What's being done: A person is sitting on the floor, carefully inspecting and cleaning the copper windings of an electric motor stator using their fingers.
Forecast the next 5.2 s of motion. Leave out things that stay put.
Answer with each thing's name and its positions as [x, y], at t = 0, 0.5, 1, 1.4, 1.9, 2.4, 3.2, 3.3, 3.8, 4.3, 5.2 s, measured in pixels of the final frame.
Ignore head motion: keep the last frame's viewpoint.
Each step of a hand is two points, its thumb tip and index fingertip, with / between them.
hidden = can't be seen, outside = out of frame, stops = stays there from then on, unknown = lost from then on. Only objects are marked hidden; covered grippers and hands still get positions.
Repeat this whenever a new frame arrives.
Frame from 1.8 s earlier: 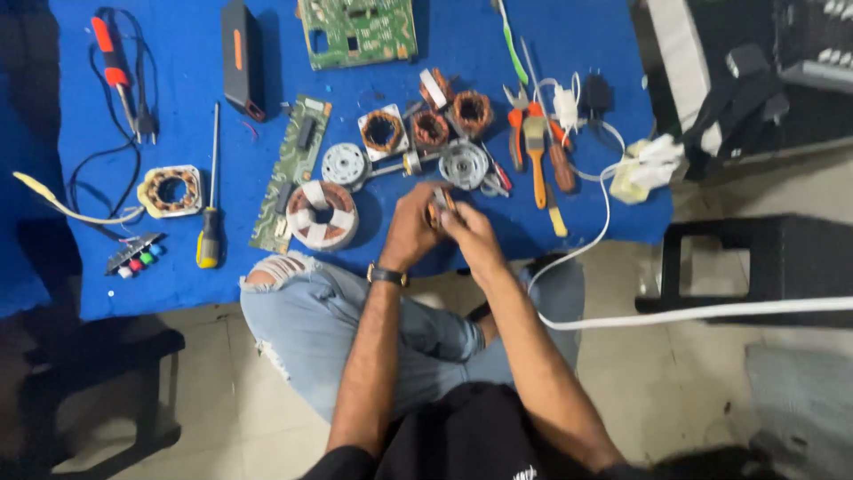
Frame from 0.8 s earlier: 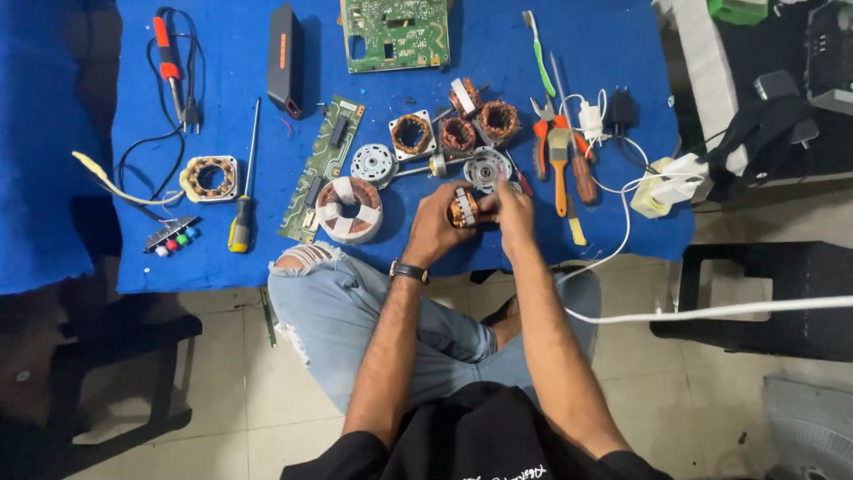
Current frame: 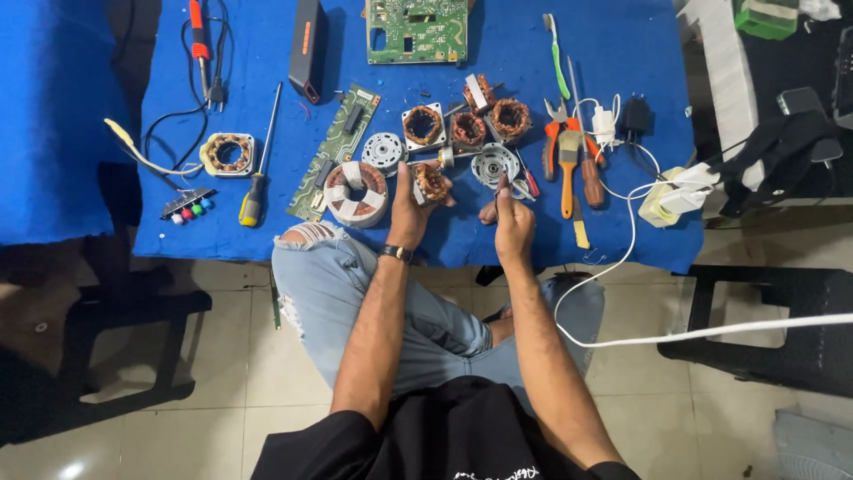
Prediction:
left hand: [398, 163]/[437, 163] [387, 167]/[439, 168] [389, 166]/[441, 170] [389, 167]/[441, 173] [392, 166]/[442, 173] [391, 164]/[443, 172] [404, 163]/[447, 171] [400, 164]/[447, 167] [391, 165]/[436, 163] [375, 170]/[425, 150] [406, 168]/[428, 173]

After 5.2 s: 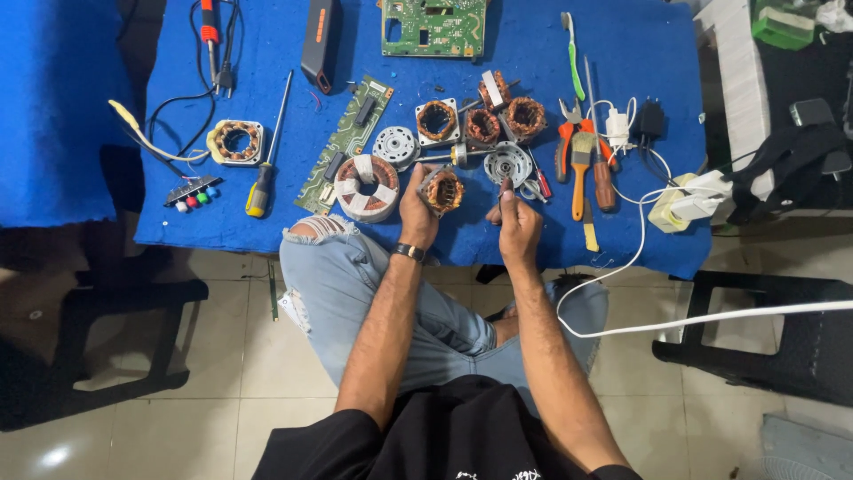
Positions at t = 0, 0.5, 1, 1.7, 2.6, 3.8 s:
small motor stator with copper windings: [441, 191] [436, 194] [437, 196] [438, 196] [448, 201] [466, 190]
left hand: [416, 164]/[438, 170] [417, 167]/[435, 171] [420, 167]/[435, 172] [420, 166]/[435, 173] [438, 170]/[454, 173] [458, 174]/[461, 170]

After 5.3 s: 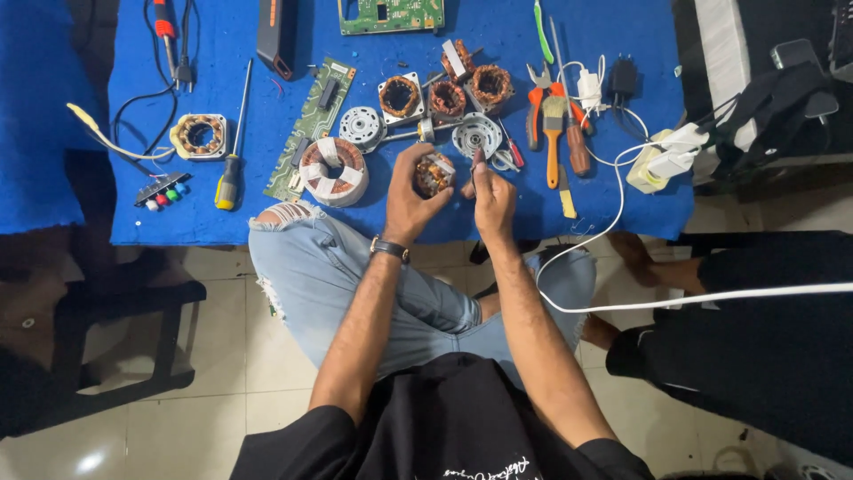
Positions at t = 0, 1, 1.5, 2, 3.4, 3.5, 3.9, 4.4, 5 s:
small motor stator with copper windings: [432, 175] [447, 170] [447, 170] [430, 158] [421, 158] [428, 163] [427, 160] [428, 149] [429, 149]
left hand: [454, 191]/[433, 150] [468, 189]/[440, 138] [447, 180]/[440, 141] [427, 157]/[413, 136] [408, 158]/[408, 144] [419, 162]/[417, 144] [417, 156]/[425, 151] [424, 158]/[429, 157] [428, 159]/[428, 155]

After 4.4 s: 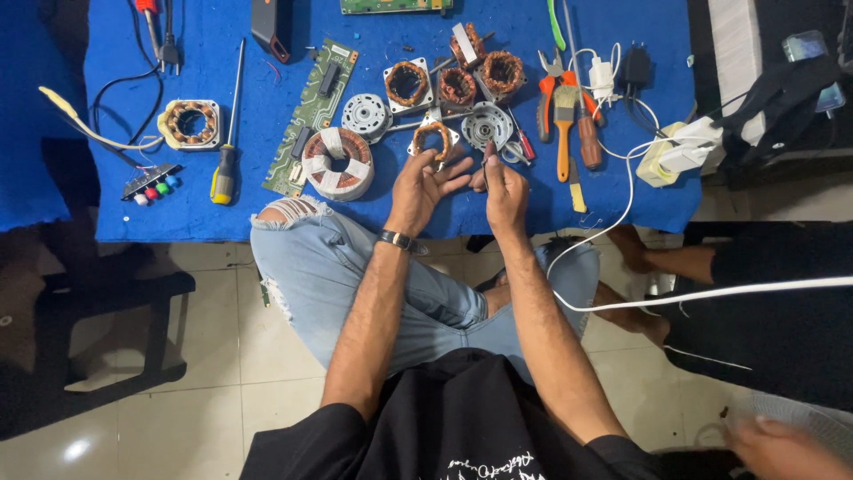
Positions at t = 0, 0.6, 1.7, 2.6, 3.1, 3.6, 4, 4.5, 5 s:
small motor stator with copper windings: [433, 141] [435, 142] [445, 160] [441, 146] [438, 145] [449, 144] [461, 162] [433, 162] [434, 172]
left hand: [429, 151]/[434, 150] [434, 152]/[434, 148] [444, 178]/[440, 147] [437, 161]/[438, 151] [407, 146]/[442, 152] [434, 156]/[439, 150] [455, 170]/[439, 140] [404, 148]/[436, 141] [392, 143]/[447, 145]

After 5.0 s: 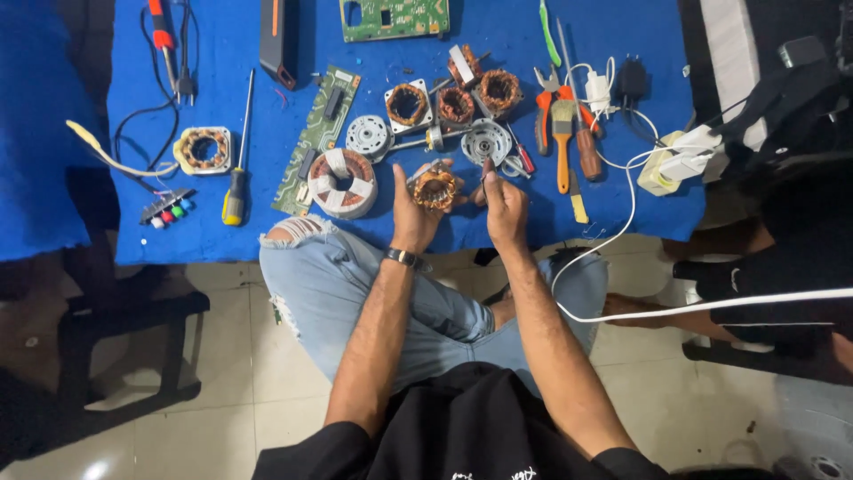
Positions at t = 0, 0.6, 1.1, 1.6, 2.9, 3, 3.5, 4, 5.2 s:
small motor stator with copper windings: [435, 188] [436, 168] [419, 166] [420, 168] [453, 163] [454, 164] [457, 173] [461, 178] [463, 179]
left hand: [393, 162]/[446, 161] [435, 172]/[436, 161] [392, 166]/[436, 166] [396, 166]/[434, 168] [454, 181]/[453, 174] [454, 182]/[454, 177] [448, 181]/[453, 182] [456, 186]/[458, 187] [443, 183]/[445, 186]
right hand: [489, 173]/[475, 204] [490, 175]/[475, 203] [490, 174]/[476, 203] [490, 177]/[475, 207] [480, 172]/[464, 159] [482, 174]/[466, 165] [489, 174]/[472, 191] stops

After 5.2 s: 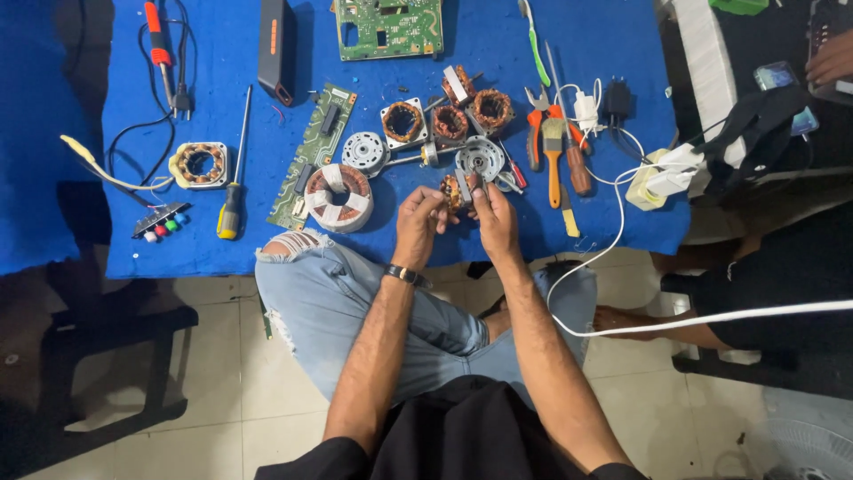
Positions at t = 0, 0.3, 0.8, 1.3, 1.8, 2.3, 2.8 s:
left hand: [440, 194]/[442, 197] [435, 195]/[437, 198] [437, 197]/[438, 200] [438, 191]/[440, 193] [446, 196]/[449, 197] [453, 192]/[455, 204] [451, 209]/[444, 190]

